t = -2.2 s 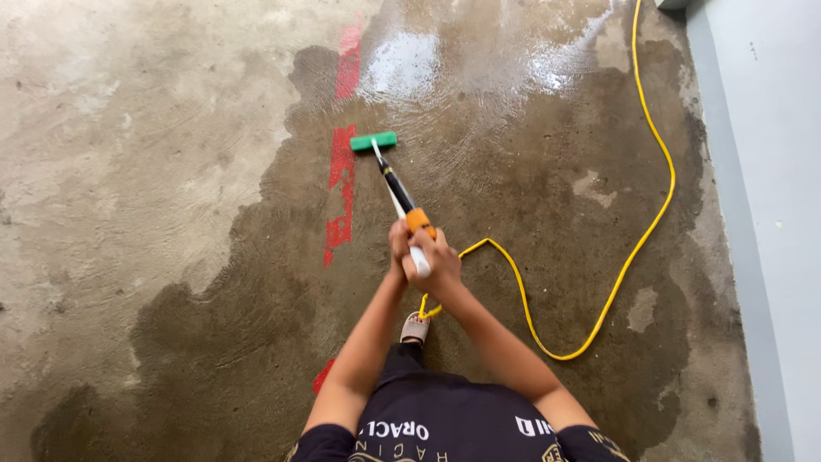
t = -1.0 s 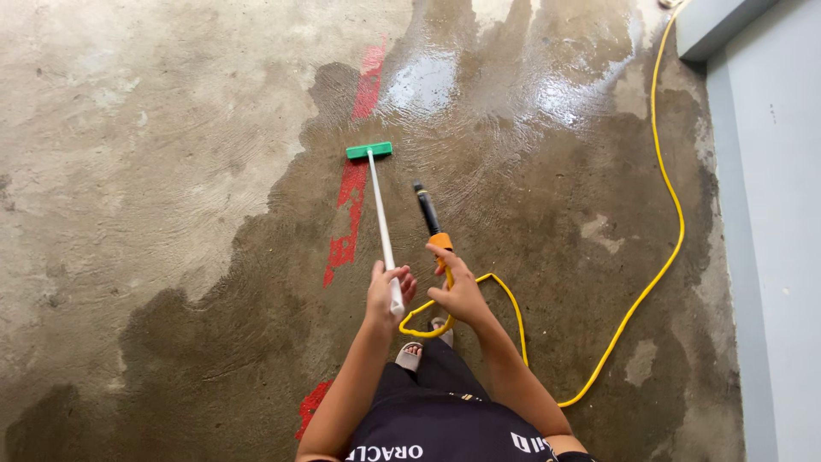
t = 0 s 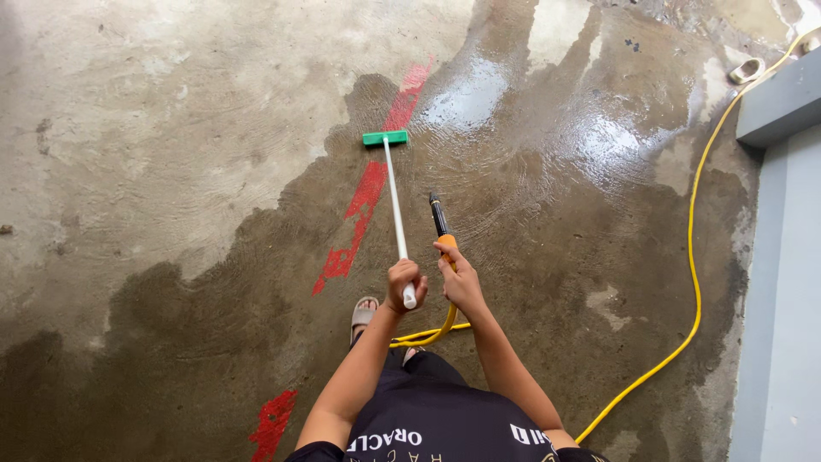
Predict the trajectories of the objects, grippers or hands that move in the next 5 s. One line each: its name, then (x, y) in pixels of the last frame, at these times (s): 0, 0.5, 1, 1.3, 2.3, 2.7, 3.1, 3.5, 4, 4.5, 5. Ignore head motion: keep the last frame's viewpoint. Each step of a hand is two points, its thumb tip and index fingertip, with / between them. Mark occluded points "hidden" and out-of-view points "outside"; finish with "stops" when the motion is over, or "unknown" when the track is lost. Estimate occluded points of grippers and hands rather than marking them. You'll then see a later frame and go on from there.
green floor brush with white handle: (385, 137) (395, 88) (398, 64) (392, 77) (480, 142) (450, 153) (453, 112) (422, 133) (420, 120) (449, 124) (433, 195)
yellow hose with black and orange spray nozzle: (443, 230) (419, 182) (419, 176) (426, 172) (498, 246) (476, 222) (470, 218) (472, 223) (471, 220) (471, 223) (478, 267)
left hand: (426, 278)/(414, 283) (406, 215)/(395, 218) (419, 205)/(404, 206) (419, 203)/(406, 205) (465, 262)/(456, 262) (435, 267)/(418, 266) (434, 220)/(420, 218) (415, 263)/(401, 255) (410, 234)/(396, 228) (432, 206)/(416, 205) (433, 308)/(416, 304)
right hand: (440, 260)/(435, 246) (421, 200)/(416, 192) (407, 185)/(414, 176) (416, 195)/(421, 182) (466, 259)/(478, 251) (447, 240)/(459, 231) (447, 237)/(452, 230) (448, 239)/(454, 230) (439, 234)/(448, 226) (437, 239)/(450, 232) (444, 287)/(457, 275)

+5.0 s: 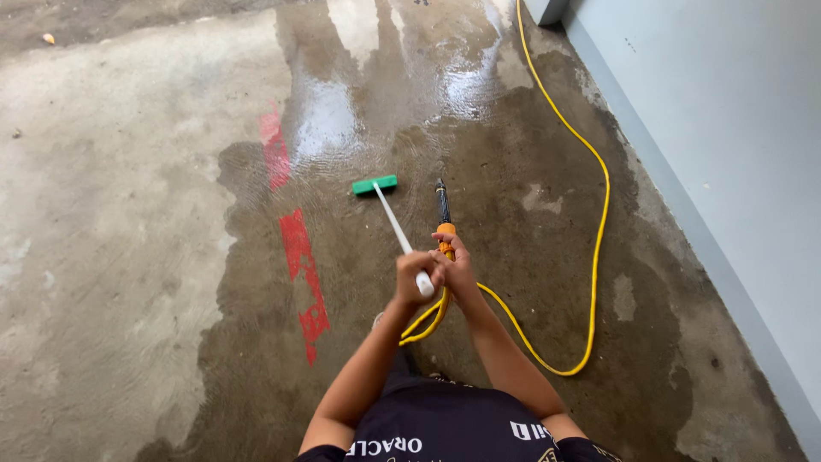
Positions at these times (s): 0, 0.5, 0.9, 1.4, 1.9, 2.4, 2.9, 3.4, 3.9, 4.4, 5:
green floor brush with white handle: (375, 185) (422, 256) (420, 200) (407, 187) (401, 191) (397, 165) (380, 139) (355, 139) (340, 168) (336, 153) (320, 138)
yellow hose with black and orange spray nozzle: (445, 217) (459, 270) (455, 243) (423, 210) (406, 204) (409, 195) (377, 200) (343, 199) (330, 211) (325, 194) (330, 202)
left hand: (441, 269)/(426, 276) (483, 364)/(461, 366) (455, 285)/(441, 289) (442, 277)/(428, 278) (445, 269)/(427, 273) (434, 264)/(423, 264) (415, 250)/(404, 252) (394, 240)/(382, 245) (391, 258)/(375, 263) (373, 229)/(365, 236) (381, 240)/(372, 243)
right hand: (432, 251)/(435, 235) (452, 316)/(448, 302) (444, 280)/(438, 271) (401, 254)/(414, 255) (407, 255)/(413, 255) (386, 244)/(401, 239) (377, 246)/(394, 240) (357, 243)/(375, 234) (349, 264)/(367, 256) (345, 233)/(353, 231) (350, 239)/(361, 234)

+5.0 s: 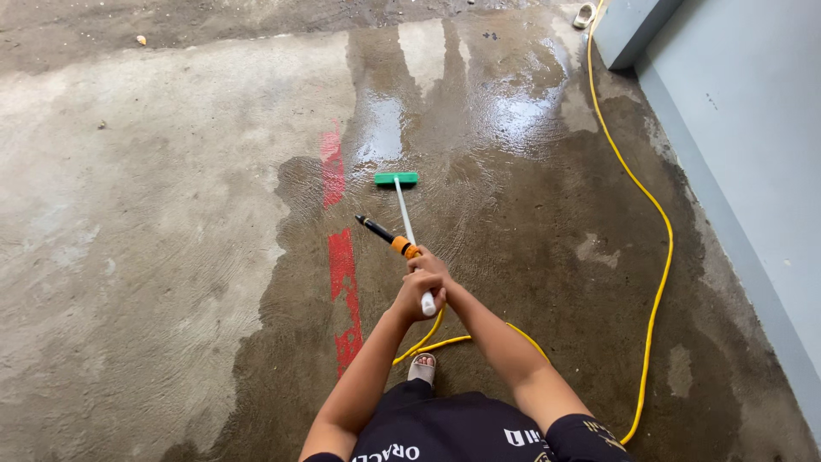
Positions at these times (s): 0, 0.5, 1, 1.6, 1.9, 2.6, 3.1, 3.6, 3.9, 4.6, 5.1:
green floor brush with white handle: (395, 178) (385, 204) (376, 225) (371, 230) (370, 221) (406, 256) (429, 315) (430, 351) (400, 311) (330, 262) (346, 234)
yellow hose with black and orange spray nozzle: (390, 239) (393, 247) (396, 274) (389, 268) (391, 250) (416, 297) (422, 359) (421, 371) (398, 345) (327, 313) (337, 305)
left hand: (443, 292)/(433, 293) (456, 307)/(446, 308) (464, 344)/(455, 340) (462, 329)/(452, 331) (460, 300)/(452, 304) (497, 358)/(486, 358) (528, 444)/(513, 451) outside (471, 431)/(461, 434) (378, 398)/(365, 402) (386, 391)/(369, 393)
right hand: (404, 279)/(415, 276) (405, 291)/(415, 283) (416, 303)/(421, 300) (407, 313)/(422, 311) (419, 285)/(414, 281) (435, 336)/(444, 341) (460, 396)/(470, 402) (449, 404)/(462, 408) (419, 387)/(433, 390) (356, 353)/(359, 349) (363, 342)/(369, 330)

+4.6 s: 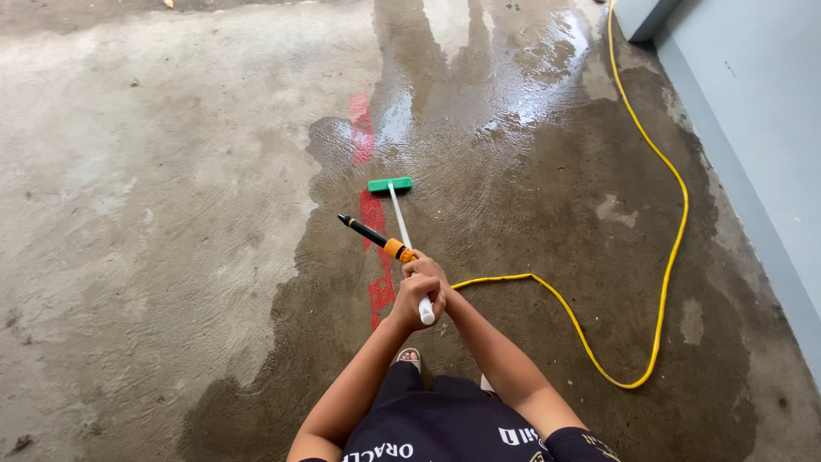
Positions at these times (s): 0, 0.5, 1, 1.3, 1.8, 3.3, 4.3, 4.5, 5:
green floor brush with white handle: (390, 185) (401, 164) (507, 203) (546, 186) (598, 166) (634, 141) (678, 250) (684, 286) (681, 346)
yellow hose with black and orange spray nozzle: (381, 241) (387, 237) (461, 259) (499, 231) (548, 215) (605, 194) (640, 292) (646, 320) (641, 385)
left hand: (442, 298)/(430, 302) (446, 298)/(431, 299) (507, 339)/(485, 331) (551, 302)/(534, 296) (600, 278)/(586, 272) (672, 264)/(665, 253) (752, 382)/(743, 376) (759, 417)/(747, 413) outside
right hand: (408, 278)/(410, 274) (413, 270)/(416, 262) (474, 307)/(479, 310) (507, 276)/(514, 280) (546, 256)/(557, 262) (603, 241)/(620, 247) (651, 340)/(673, 340) (661, 368)/(673, 367) (658, 446)/(683, 445)

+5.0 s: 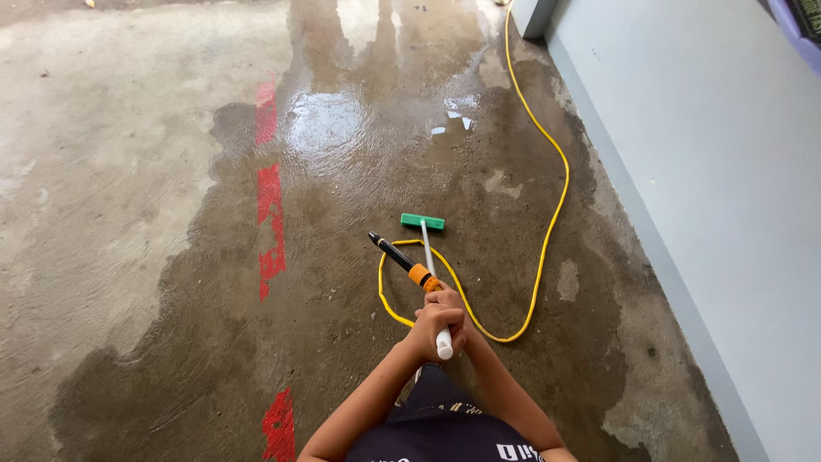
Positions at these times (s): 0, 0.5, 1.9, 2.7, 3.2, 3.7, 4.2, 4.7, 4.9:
green floor brush with white handle: (422, 222) (432, 171) (439, 98) (433, 42) (418, 20) (419, 9) outside outside outside
yellow hose with black and orange spray nozzle: (408, 266) (429, 215) (463, 131) (440, 85) (405, 70) (411, 66) (433, 33) outside outside
left hand: (461, 338)/(450, 334) (483, 266)/(474, 261) (503, 178)/(480, 184) (473, 108)/(458, 115) (422, 85)/(414, 91) (432, 88)/(420, 89) (460, 54)/(448, 58) (444, 16)/(435, 19) outside
right hand: (417, 314)/(438, 312) (438, 256)/(452, 252) (451, 179)/(458, 156) (440, 115)/(441, 113) (408, 94)/(411, 95) (414, 90)/(418, 90) (435, 55)/(439, 58) (429, 21)/(432, 23) (426, 14)/(426, 19)

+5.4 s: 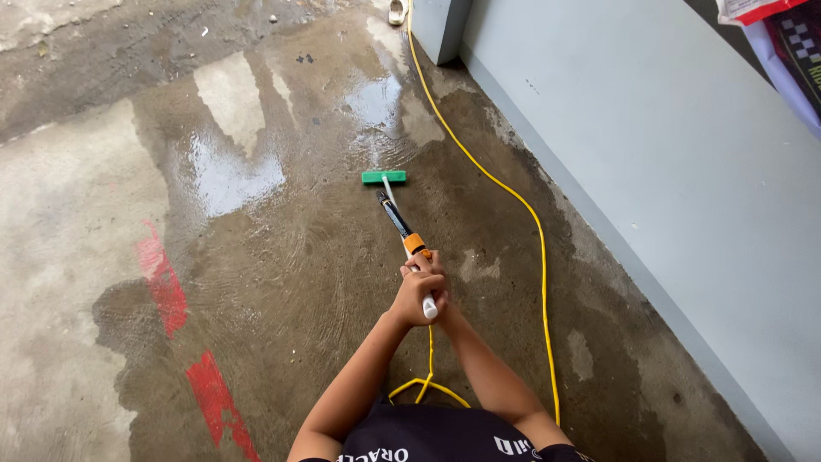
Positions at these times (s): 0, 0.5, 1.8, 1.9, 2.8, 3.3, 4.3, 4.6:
green floor brush with white handle: (384, 176) (375, 214) (357, 153) (355, 144) (375, 200) (413, 252) (395, 222) (416, 269)
yellow hose with black and orange spray nozzle: (405, 231) (395, 276) (366, 215) (370, 210) (431, 253) (446, 303) (476, 320) (501, 346)
left hand: (441, 298)/(439, 295) (451, 351)/(436, 353) (397, 274)/(386, 273) (396, 267)/(386, 264) (451, 327)/(430, 326) (503, 396)/(486, 395) (465, 336)/(445, 333) (513, 413)/(495, 395)
right hand: (403, 268)/(412, 265) (406, 316)/(414, 308) (371, 251)/(379, 244) (370, 244)/(377, 238) (430, 286)/(427, 264) (448, 357)/(448, 326) (496, 340)/(481, 352) (509, 364)/(495, 375)

